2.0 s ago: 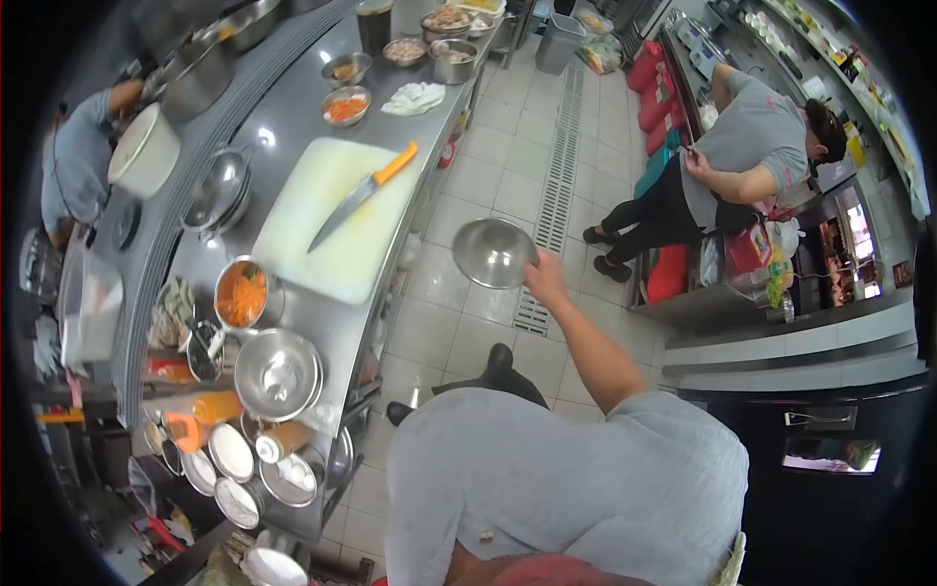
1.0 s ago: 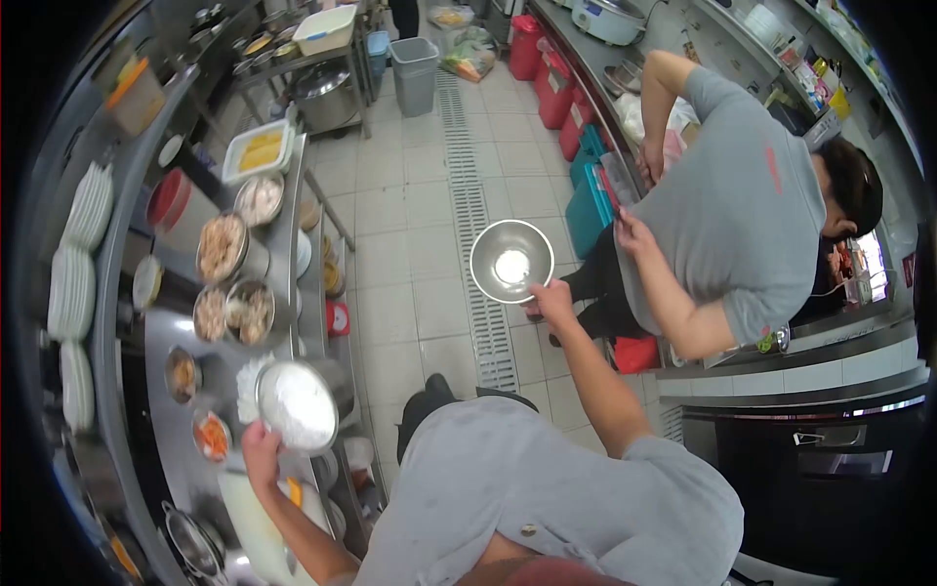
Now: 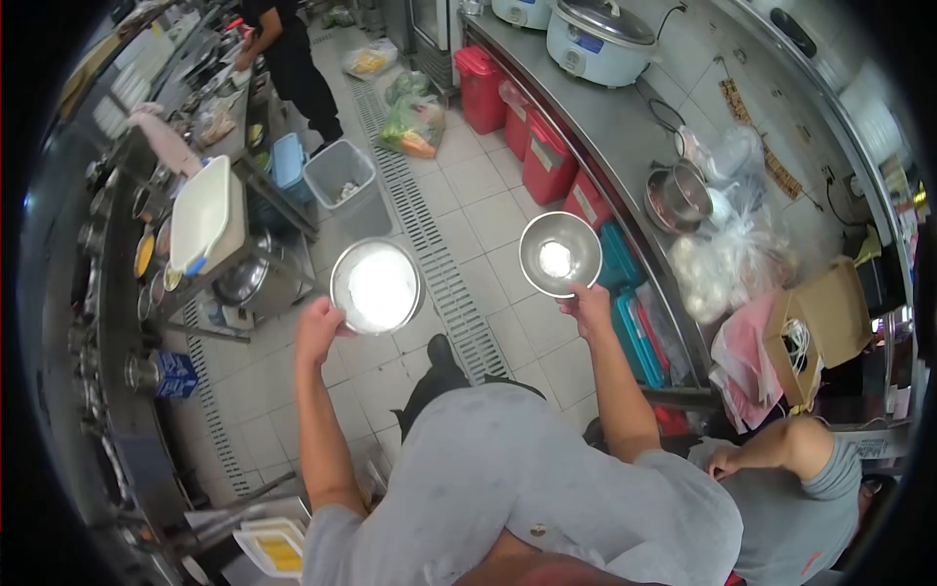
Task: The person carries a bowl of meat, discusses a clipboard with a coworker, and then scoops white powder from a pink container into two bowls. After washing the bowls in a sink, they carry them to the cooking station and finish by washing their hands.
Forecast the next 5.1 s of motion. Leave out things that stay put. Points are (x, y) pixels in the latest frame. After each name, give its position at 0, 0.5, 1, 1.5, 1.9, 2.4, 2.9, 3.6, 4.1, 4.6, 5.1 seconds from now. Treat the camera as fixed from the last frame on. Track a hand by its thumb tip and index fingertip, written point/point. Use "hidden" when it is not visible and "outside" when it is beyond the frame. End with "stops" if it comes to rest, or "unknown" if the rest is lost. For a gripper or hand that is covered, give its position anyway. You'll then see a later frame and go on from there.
shallow steel bowl: (559, 253) (553, 121) (591, 101) stops
deep steel pot of white powder: (376, 286) (450, 63) (503, 36) (527, 36) stops
pink container lid: (477, 63) (477, 63) (477, 63) (477, 63) (477, 63) (477, 63) (473, 61) (468, 68) (455, 86) (471, 100) (474, 116)
pink container of white powder: (482, 103) (482, 103) (482, 103) (482, 103) (482, 103) (482, 103) (468, 103) (443, 118) (440, 122) (455, 143) (474, 158)
left hand: (344, 311)/(349, 311) (425, 64)/(426, 68) (482, 28)/(483, 33) (501, 24)/(497, 32) (394, 63)/(387, 69) (372, 57)/(370, 62) (409, 50)/(409, 57) (436, 60)/(441, 68) (432, 63)/(428, 78) (428, 84)/(424, 92) (451, 92)/(453, 84)
right hand: (571, 286)/(570, 284) (555, 127)/(554, 131) (582, 98)/(577, 105) (486, 69)/(479, 78) (467, 44)/(467, 51) (478, 61)/(473, 74) (492, 69)/(487, 68) (479, 81)/(476, 83) (495, 100)/(486, 110) (518, 115)/(522, 131) (514, 151)/(505, 163)

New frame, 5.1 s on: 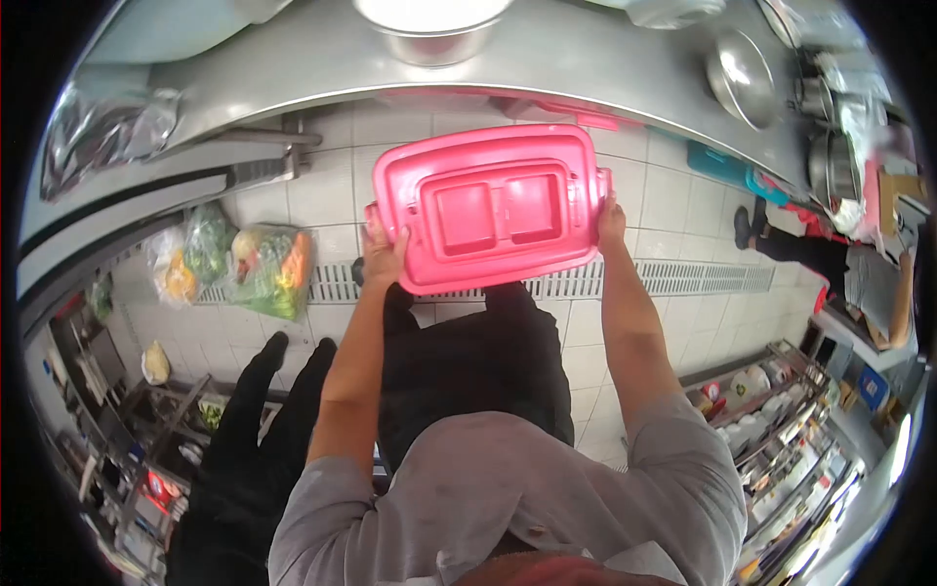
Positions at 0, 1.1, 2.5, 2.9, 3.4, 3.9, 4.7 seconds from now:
pink container lid: (490, 208) (367, 268) (222, 341) (232, 339) (230, 336) (217, 353) (203, 364)
metal scoop: hidden hidden (507, 196) (504, 226) (521, 240) (555, 2) outside
left hand: (411, 233)/(369, 211) (234, 328)/(245, 310) (200, 393)/(197, 381) (208, 385)/(204, 372) (205, 385)/(203, 373) (196, 400)/(192, 386) (186, 410)/(185, 399)
right hand: (611, 193)/(600, 205) (516, 283)/(513, 289) (520, 203)/(525, 205) (513, 228)/(518, 229) (534, 246)/(541, 250) (661, 60)/(674, 85) outside

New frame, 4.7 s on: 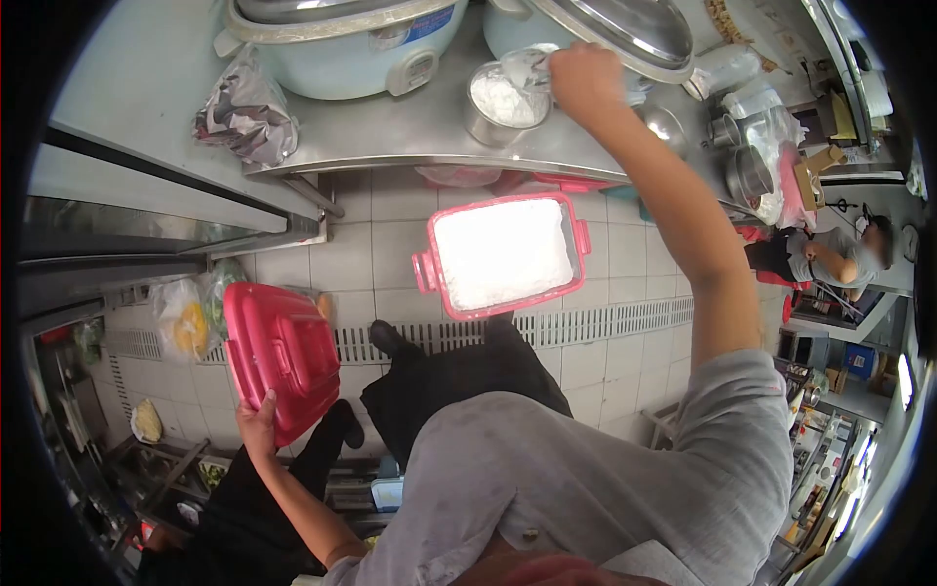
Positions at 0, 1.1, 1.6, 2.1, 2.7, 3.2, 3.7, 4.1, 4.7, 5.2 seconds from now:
pink container lid: (281, 360) (299, 366) (295, 352) (288, 359) (280, 367) (288, 355) (306, 358) (309, 342) (308, 349) (293, 350)
metal scoop: (527, 69) (500, 261) (560, 209) (518, 93) (523, 81) (553, 208) (492, 281) (533, 270) (545, 88) (533, 83)
left hand: (268, 392)/(266, 384) (281, 409)/(273, 401) (276, 389)/(272, 379) unknown
right hand: (565, 72)/(570, 73) (509, 256)/(510, 261) (597, 224)/(598, 231) (553, 85)/(553, 88) (557, 75)/(559, 78) (591, 211)/(594, 215) (502, 273)/(504, 276) (552, 269)/(553, 273) (583, 90)/(583, 89) (563, 80)/(564, 81)

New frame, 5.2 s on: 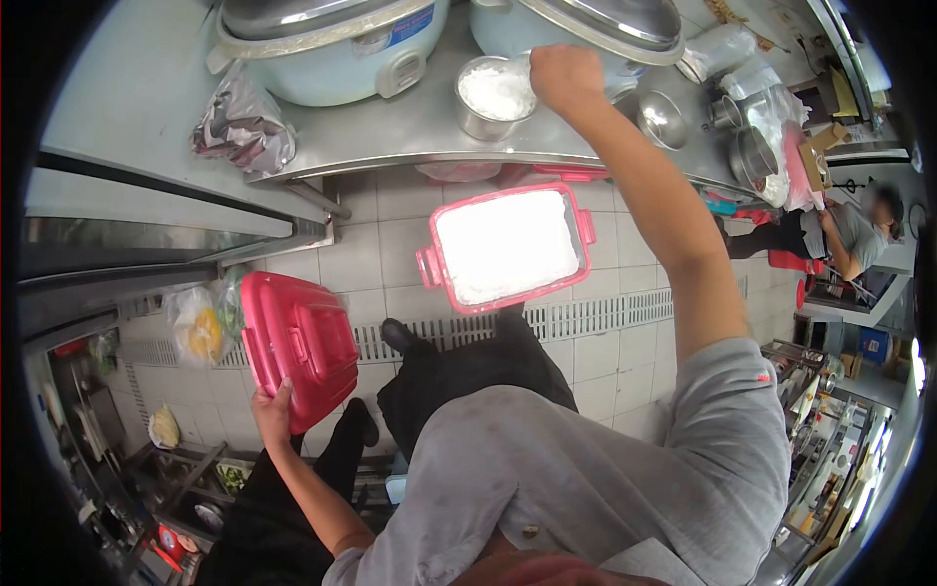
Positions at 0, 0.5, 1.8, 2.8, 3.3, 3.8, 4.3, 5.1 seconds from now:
pink container lid: (299, 349) (304, 338) (351, 308) (363, 312) (372, 306) (381, 300) (354, 300) (364, 301)
metal scoop: (515, 75) (558, 174) (590, 235) (691, 116) (703, 119) (710, 120) (554, 240) (608, 226)
left hand: (286, 380)/(283, 373) (287, 373)/(283, 364) (322, 347)/(316, 339) (333, 348)/(326, 340) (340, 346)/(331, 336) (348, 339)/(338, 327) (326, 342)/(315, 333) (332, 343)/(325, 333)
right hand: (546, 69)/(547, 70) (597, 182)/(604, 186) (611, 240)/(610, 245) (714, 113)/(710, 114) (713, 107)/(714, 110) (732, 130)/(731, 131) (571, 240)/(572, 243) (632, 234)/(629, 236)

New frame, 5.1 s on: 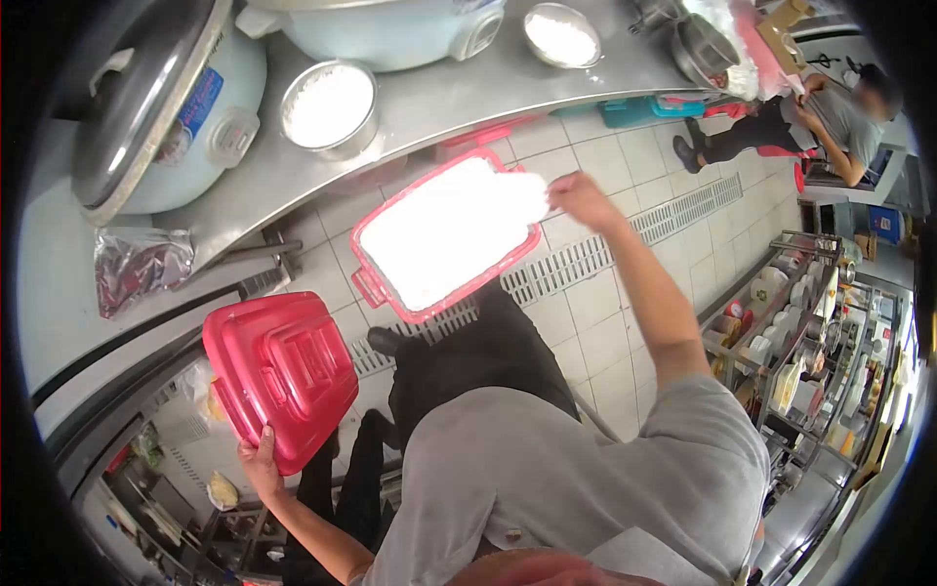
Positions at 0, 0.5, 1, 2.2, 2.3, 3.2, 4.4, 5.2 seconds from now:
shallow steel bowl: (562, 35) (562, 35) (562, 35) (562, 35) (562, 35) (562, 35) (562, 35) (661, 130)
deep steel pot of white powder: (329, 108) (329, 108) (329, 108) (329, 108) (329, 108) (329, 108) (329, 108) (511, 152)
pink container lid: (281, 378) (285, 369) (287, 369) (448, 230) (446, 227) (388, 254) (288, 233) (288, 233)
pink container of white powder: (447, 236) (447, 236) (447, 236) (447, 236) (447, 236) (399, 266) (296, 237) hidden
metal scoop: (518, 198) (599, 25) (592, 89) hidden hidden hidden hidden hidden
left hand: (265, 429)/(261, 418) (260, 430)/(253, 417) (246, 450)/(241, 435) (385, 278)/(363, 294) (388, 269)/(373, 283) (367, 270)/(323, 276) (282, 158)/(287, 168) (481, 157)/(480, 157)
right hand: (551, 199)/(550, 201) (633, 18)/(635, 20) (634, 92)/(638, 96) (547, 168)/(537, 182) (545, 163)/(530, 181) (499, 226)/(481, 234) (476, 185)/(462, 195) (679, 170)/(674, 163)

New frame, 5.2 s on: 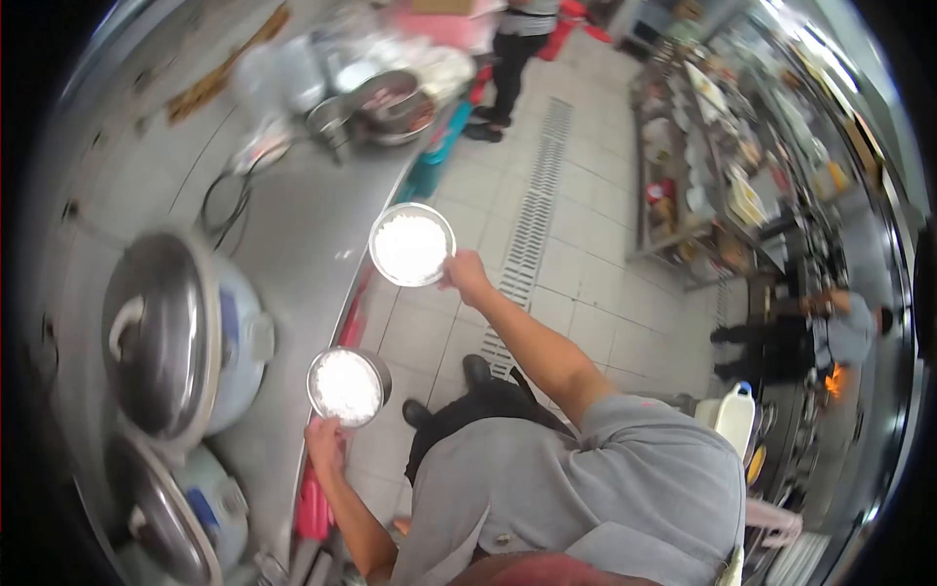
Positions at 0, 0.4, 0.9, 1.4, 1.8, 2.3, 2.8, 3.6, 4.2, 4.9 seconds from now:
shallow steel bowl: (411, 245) (626, 227) (693, 188) (705, 125) (696, 79) (696, 56) (694, 43) (694, 27) (697, 32) (718, 50)
deep steel pot of white powder: (348, 387) (425, 255) (537, 142) (587, 73) (591, 39) (619, 25) (658, 27) (665, 82) (647, 88) (647, 88)
left hand: (336, 419)/(336, 418) (432, 255)/(433, 252) (568, 115)/(566, 118) (611, 50)/(611, 52) (616, 21)/(615, 22) (630, 6)/(631, 7) (664, 11)/(663, 10) (672, 37)/(671, 37) (689, 22)/(688, 25) (717, 43)/(717, 46)
right hand: (447, 263)/(440, 261) (641, 253)/(635, 249) (699, 205)/(696, 203) (710, 135)/(708, 135) (701, 85)/(699, 85) (697, 58)/(696, 59) (697, 44)/(696, 45) (692, 23)/(693, 26) (697, 29)/(697, 31) (721, 49)/(720, 50)

